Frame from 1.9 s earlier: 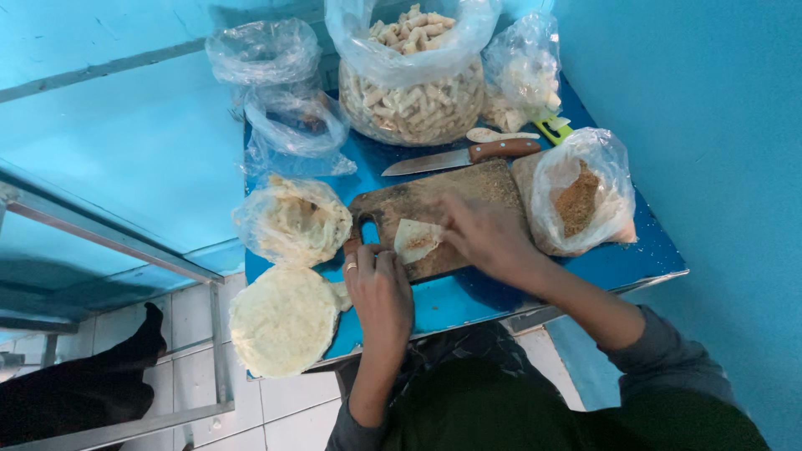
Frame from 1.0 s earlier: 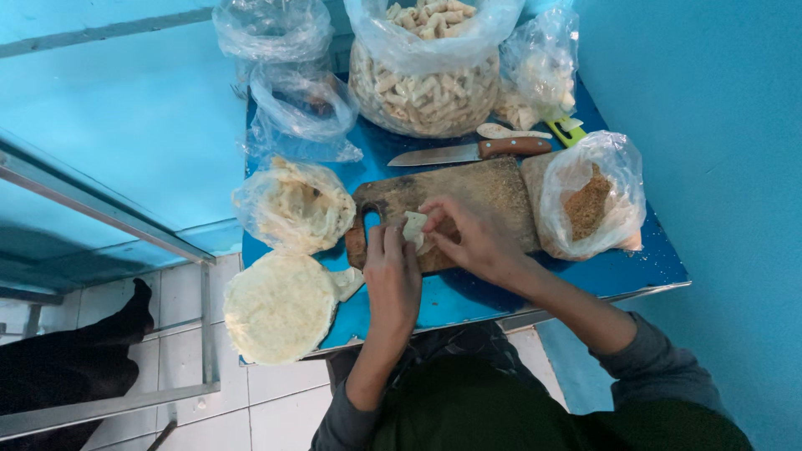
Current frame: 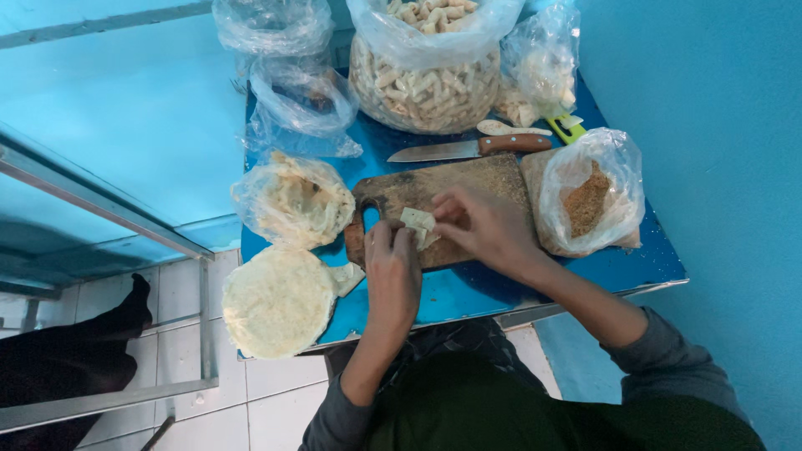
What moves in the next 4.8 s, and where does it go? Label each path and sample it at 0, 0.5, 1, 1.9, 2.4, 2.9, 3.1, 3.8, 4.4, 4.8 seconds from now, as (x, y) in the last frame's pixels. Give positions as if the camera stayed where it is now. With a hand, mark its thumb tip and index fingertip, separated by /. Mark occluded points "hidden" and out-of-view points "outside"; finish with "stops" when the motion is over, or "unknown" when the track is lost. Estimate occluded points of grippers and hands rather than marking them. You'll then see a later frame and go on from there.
small pastry wrapper with brown filling: (417, 225) (412, 222) (412, 221) (408, 217) (405, 212) (404, 211) (405, 210) (406, 211) (400, 199) (393, 253)
left hand: (410, 243)/(409, 235) (413, 246)/(412, 239) (411, 237)/(409, 232) (402, 229)/(401, 210) (401, 224)/(400, 213) (399, 224)/(397, 217) (401, 228)/(398, 210) (394, 221)/(393, 205) (320, 270)/(298, 251) (388, 261)/(374, 235)
right hand: (437, 231)/(439, 206) (429, 232)/(431, 218) (429, 239)/(423, 213) (419, 224)/(418, 206) (416, 224)/(419, 211) (416, 226)/(417, 215) (414, 220)/(415, 207) (412, 213)/(411, 198) (408, 199)/(399, 174) (401, 256)/(388, 219)

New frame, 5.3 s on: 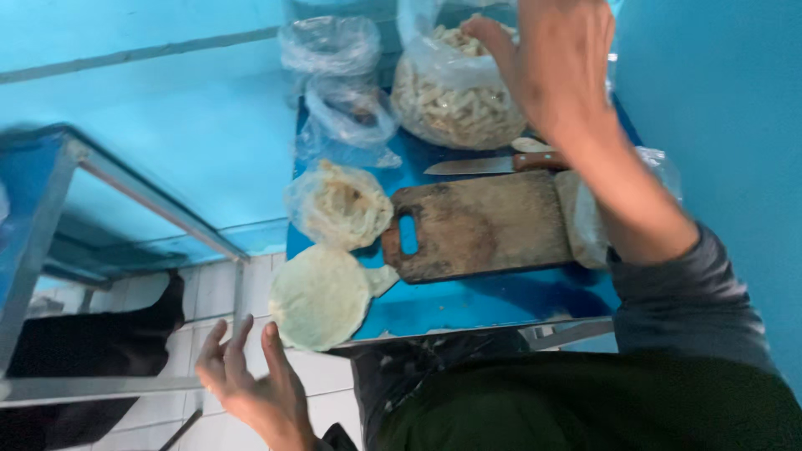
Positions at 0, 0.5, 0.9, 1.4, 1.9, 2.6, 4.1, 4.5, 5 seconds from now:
stack of round pastry wrappers: (320, 297) (341, 311) (489, 222) (443, 280) (473, 264) (362, 280) stops
small plain pastry wrapper piece: (381, 279) (381, 279) (381, 279) (396, 292) (326, 288) (326, 293) (471, 233) (459, 249) (462, 247)
left hand: (271, 328)/(249, 323) (309, 333)/(294, 321) (285, 337)/(249, 324) (388, 302)/(380, 289) (317, 297)/(310, 282) (314, 304)/(320, 282) (441, 242)/(441, 234) (430, 253)/(437, 245) (444, 281)/(447, 264)
right hand: (463, 37)/outside (334, 306)/(263, 294) (479, 217)/(499, 200) (444, 275)/(455, 254) (473, 246)/(490, 224) (372, 279)/(362, 226) (500, 226)/(494, 218) (488, 250)/(481, 243) (506, 252)/(493, 249)

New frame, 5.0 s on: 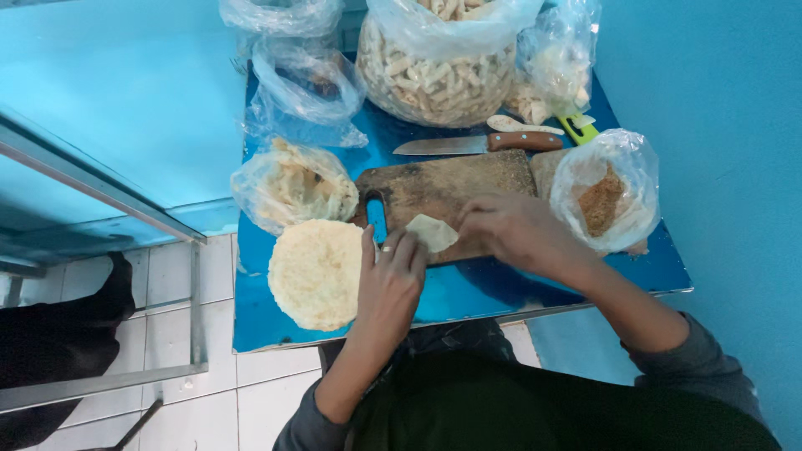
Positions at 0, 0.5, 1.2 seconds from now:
right hand: (478, 238)/(464, 236) (438, 214)/(417, 197) (369, 205)/(348, 193)

